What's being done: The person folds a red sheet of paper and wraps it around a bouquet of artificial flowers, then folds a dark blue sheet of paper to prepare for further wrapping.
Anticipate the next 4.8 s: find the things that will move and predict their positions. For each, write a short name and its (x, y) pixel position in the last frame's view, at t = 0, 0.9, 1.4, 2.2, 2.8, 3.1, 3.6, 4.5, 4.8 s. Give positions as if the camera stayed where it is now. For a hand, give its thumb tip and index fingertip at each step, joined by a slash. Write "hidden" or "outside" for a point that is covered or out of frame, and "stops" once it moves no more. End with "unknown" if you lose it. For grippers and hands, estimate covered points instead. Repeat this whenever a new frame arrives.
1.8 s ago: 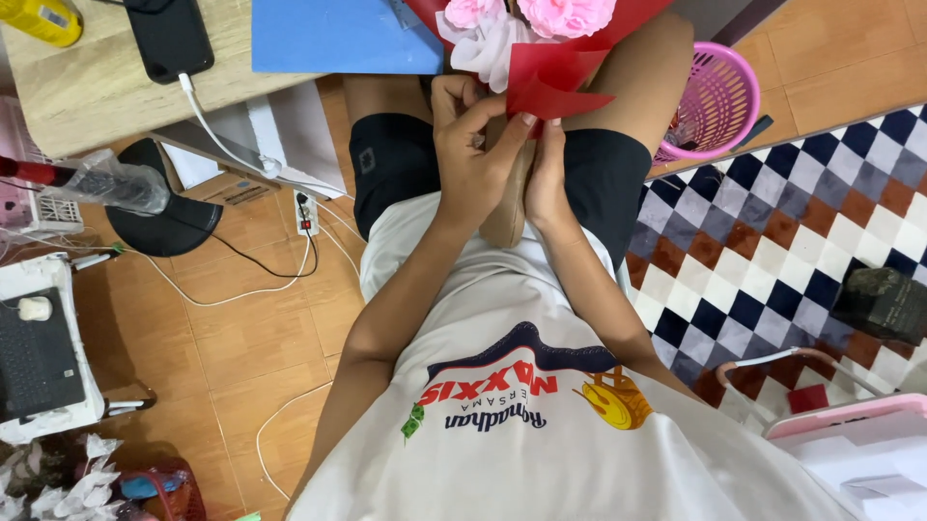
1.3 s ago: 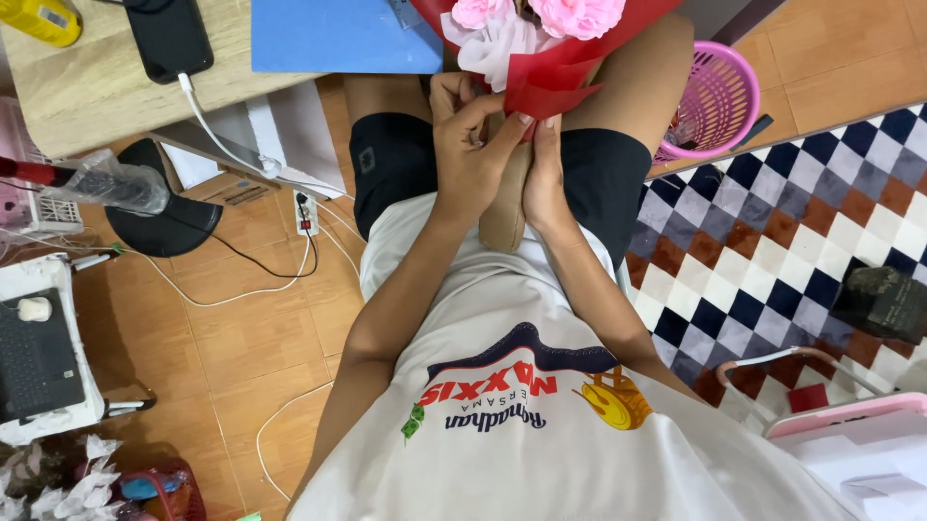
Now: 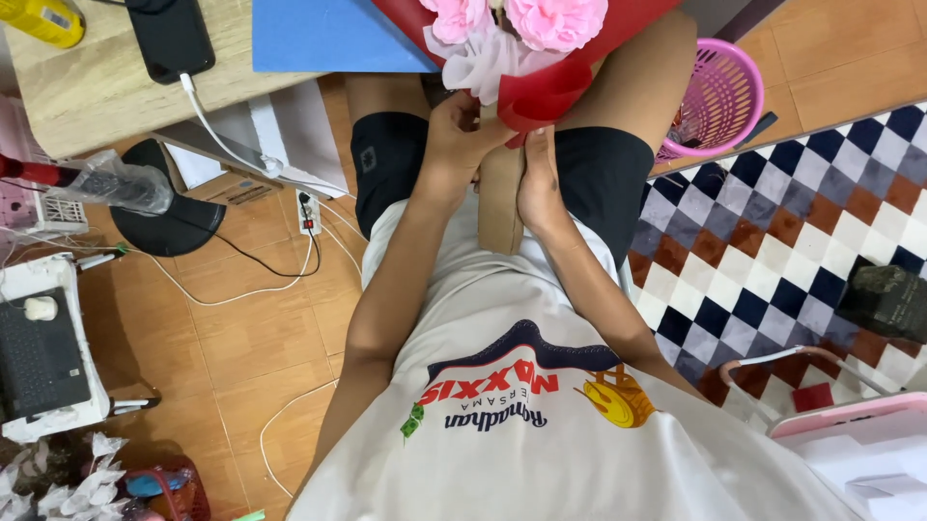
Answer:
artificial flower bouquet: (503, 41) (473, 63) (471, 60) (508, 66) (507, 71) (492, 58) (497, 71) (489, 71) (482, 76)
red paper sheet: (542, 95) (525, 137) (520, 122) (553, 139) (553, 126) (544, 108) (549, 124) (531, 123) (538, 133)
left hand: (524, 119)/(512, 105) (500, 147)/(498, 121) (506, 140)/(493, 144) (539, 144)/(534, 151) (532, 149)/(529, 158) (518, 137)/(510, 155) (521, 156)/(518, 169) (529, 147)/(516, 169) (520, 150)/(508, 166)
right hand: (542, 125)/(518, 99) (505, 140)/(487, 130) (528, 133)/(558, 145) (577, 103)/(573, 105) (600, 82)/(587, 83) (582, 146)/(602, 101) (572, 136)/(573, 140) (529, 142)/(524, 142) (520, 149)/(516, 159)

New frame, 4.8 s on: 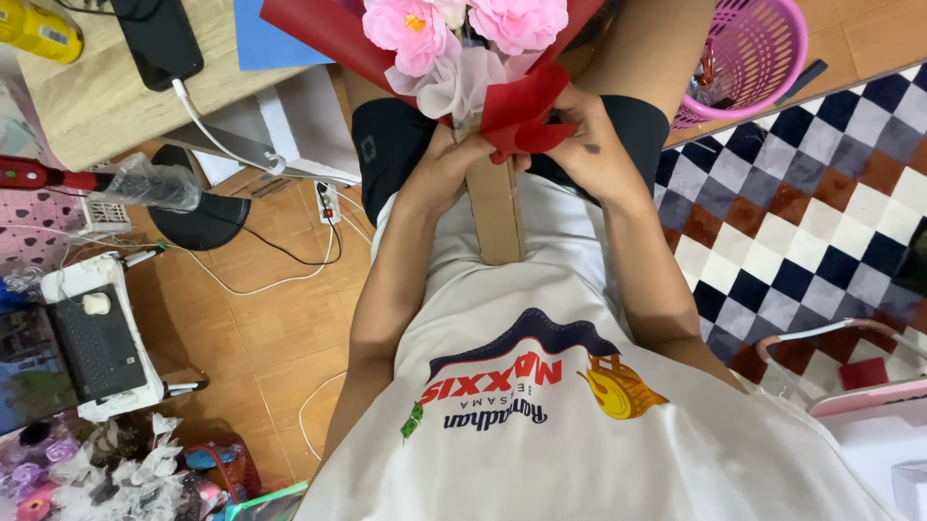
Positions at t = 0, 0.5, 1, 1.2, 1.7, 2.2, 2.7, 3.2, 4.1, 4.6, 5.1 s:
artificial flower bouquet: (461, 55) (465, 56) (465, 55) (466, 54) (466, 52) (456, 53) (463, 56) (469, 52) (400, 41) (374, 6) outside
red paper sheet: (524, 113) (529, 105) (528, 113) (528, 113) (527, 102) (521, 112) (529, 110) (542, 113) (450, 101) (464, 58) outside
left hand: (507, 132)/(496, 150) (505, 131)/(493, 150) (509, 131)/(503, 152) (511, 132)/(506, 151) (511, 133)/(496, 155) (502, 134)/(494, 155) (504, 135)/(493, 157) (509, 135)/(499, 152) (447, 130)/(462, 140) (430, 83)/(431, 74) outside
right hand: (506, 131)/(502, 143) (520, 131)/(512, 123) (548, 109)/(532, 111) (551, 108)/(523, 110) (553, 97)/(523, 78) (518, 129)/(512, 115) (518, 123)/(510, 128) (530, 114)/(529, 114) (463, 88)/(461, 81) (553, 66)/(545, 55) (579, 0)/outside

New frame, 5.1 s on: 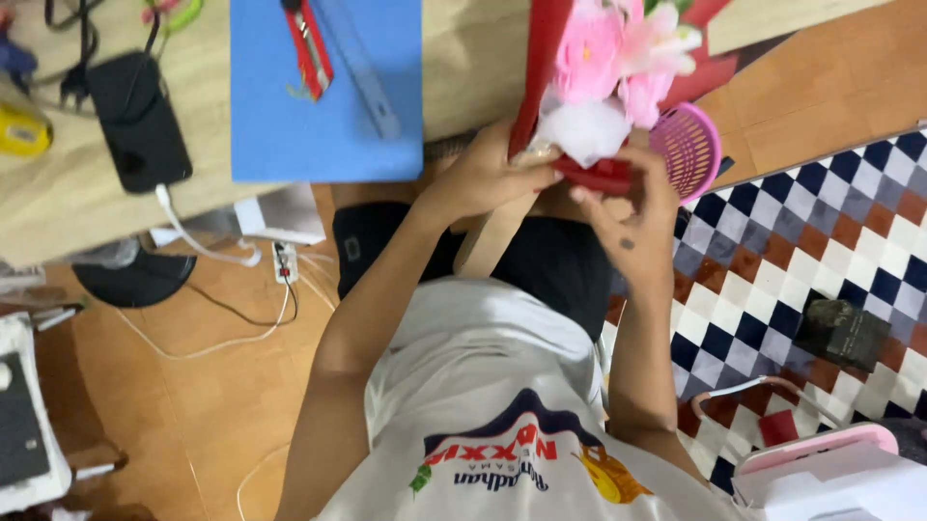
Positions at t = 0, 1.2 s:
artificial flower bouquet: (605, 80) outside
red paper sheet: (597, 174) outside
left hand: (562, 171)/(559, 153) outside
right hand: (571, 186)/(613, 147) (604, 48)/(615, 23)

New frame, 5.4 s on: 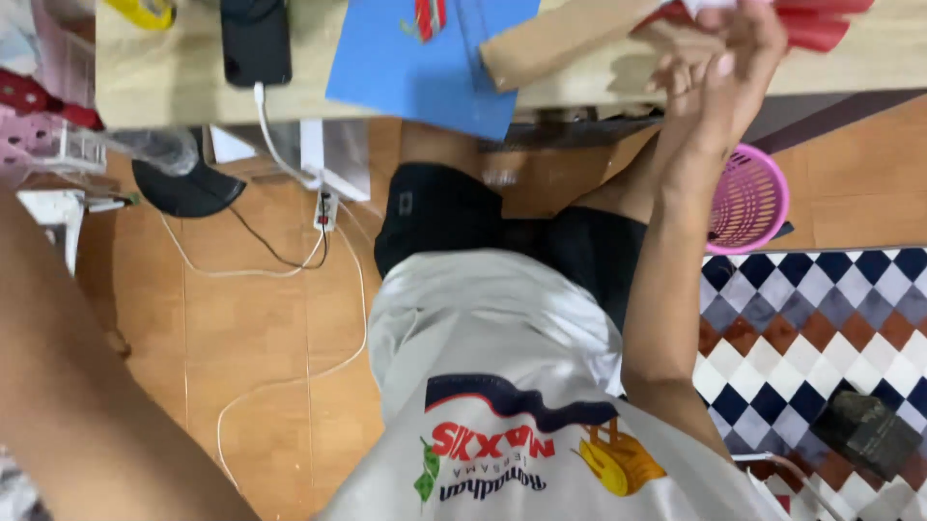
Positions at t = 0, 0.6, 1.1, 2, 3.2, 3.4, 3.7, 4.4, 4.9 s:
dark blue paper sheet: hidden (495, 250) (521, 280) (531, 265) (535, 260) (532, 261) (536, 264) (508, 271) (518, 259)
left hand: (134, 40)/outside (316, 254)/(309, 244) (327, 234)/(331, 249) (379, 235)/(386, 217) (374, 228)/(322, 244) (379, 223)/(355, 245) (417, 219)/(383, 255) (419, 233)/(413, 257) (424, 215)/(443, 201)
right hand: (728, 53)/outside (762, 268)/(696, 186) (695, 257)/(691, 243) (697, 252)/(752, 218) (698, 259)/(715, 226) (705, 267)/(720, 247) (653, 313)/(677, 266) (627, 266)/(663, 218) (606, 244)/(620, 201)

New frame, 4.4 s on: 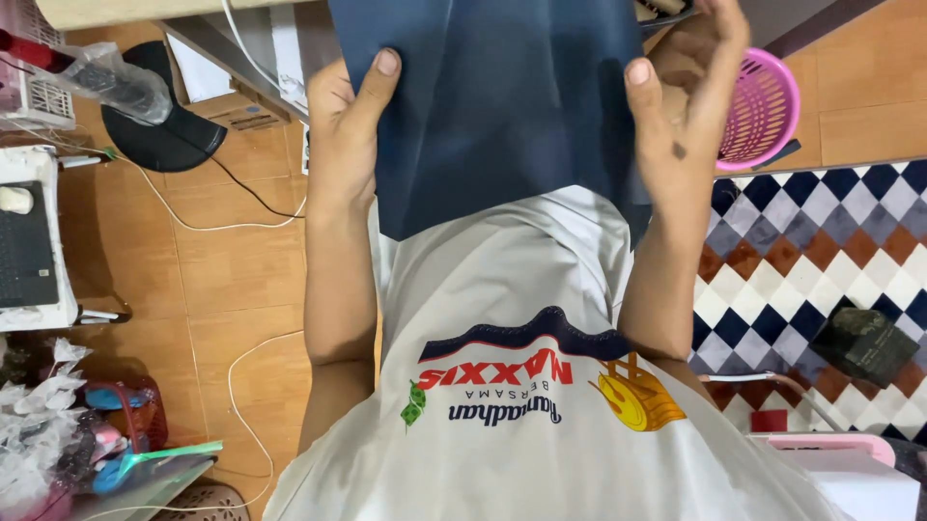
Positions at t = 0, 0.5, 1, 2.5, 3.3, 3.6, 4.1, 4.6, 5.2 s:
dark blue paper sheet: (500, 94) (510, 97) (567, 99) (513, 53) (536, 75) (507, 82) (523, 86) (520, 85) (514, 63)
left hand: (392, 50)/(389, 94) (397, 37)/(419, 31) (449, 33)/(486, 22) (479, 57)/(478, 4) (441, 23)/(453, 18) (413, 14)/(422, 4) (420, 18)/(436, 9) (418, 16)/(430, 19) (397, 12)/(413, 10)
right hand: (638, 66)/outside (611, 67)/(627, 11) (700, 36)/outside (629, 42)/outside (615, 27)/outside (586, 59)/(602, 30) outside outside/(633, 8) outside

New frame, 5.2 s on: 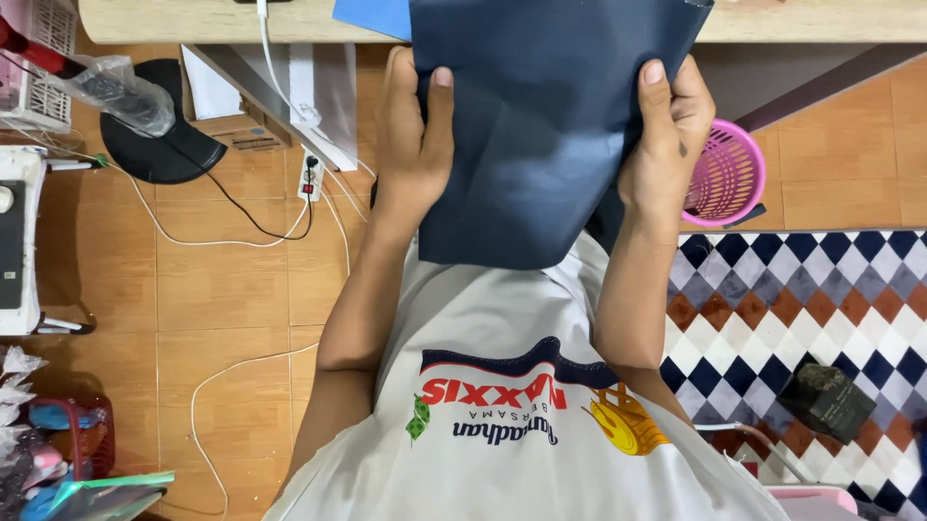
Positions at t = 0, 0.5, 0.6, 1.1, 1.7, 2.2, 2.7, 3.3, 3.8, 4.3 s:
dark blue paper sheet: (533, 119) (541, 124) (549, 125) (549, 127) (542, 118) (536, 117) (535, 119) (537, 121) (567, 107) (556, 187)
left hand: (437, 67)/(447, 66) (443, 76)/(443, 67) (448, 80)/(448, 66) (453, 84)/(456, 69) (446, 83)/(455, 66) (440, 80)/(453, 74) (443, 80)/(450, 78) (443, 82)/(449, 79) (421, 68)/(400, 36) (627, 48)/(580, 34)
right hand: (656, 64)/(635, 63) (685, 57)/(671, 101) (692, 54)/(672, 90) (700, 47)/(665, 70) (682, 50)/(655, 72) (678, 51)/(648, 71) (685, 50)/(653, 24) (702, 53)/(658, 59) (738, 39)/(712, 19) (636, 62)/(637, 101)

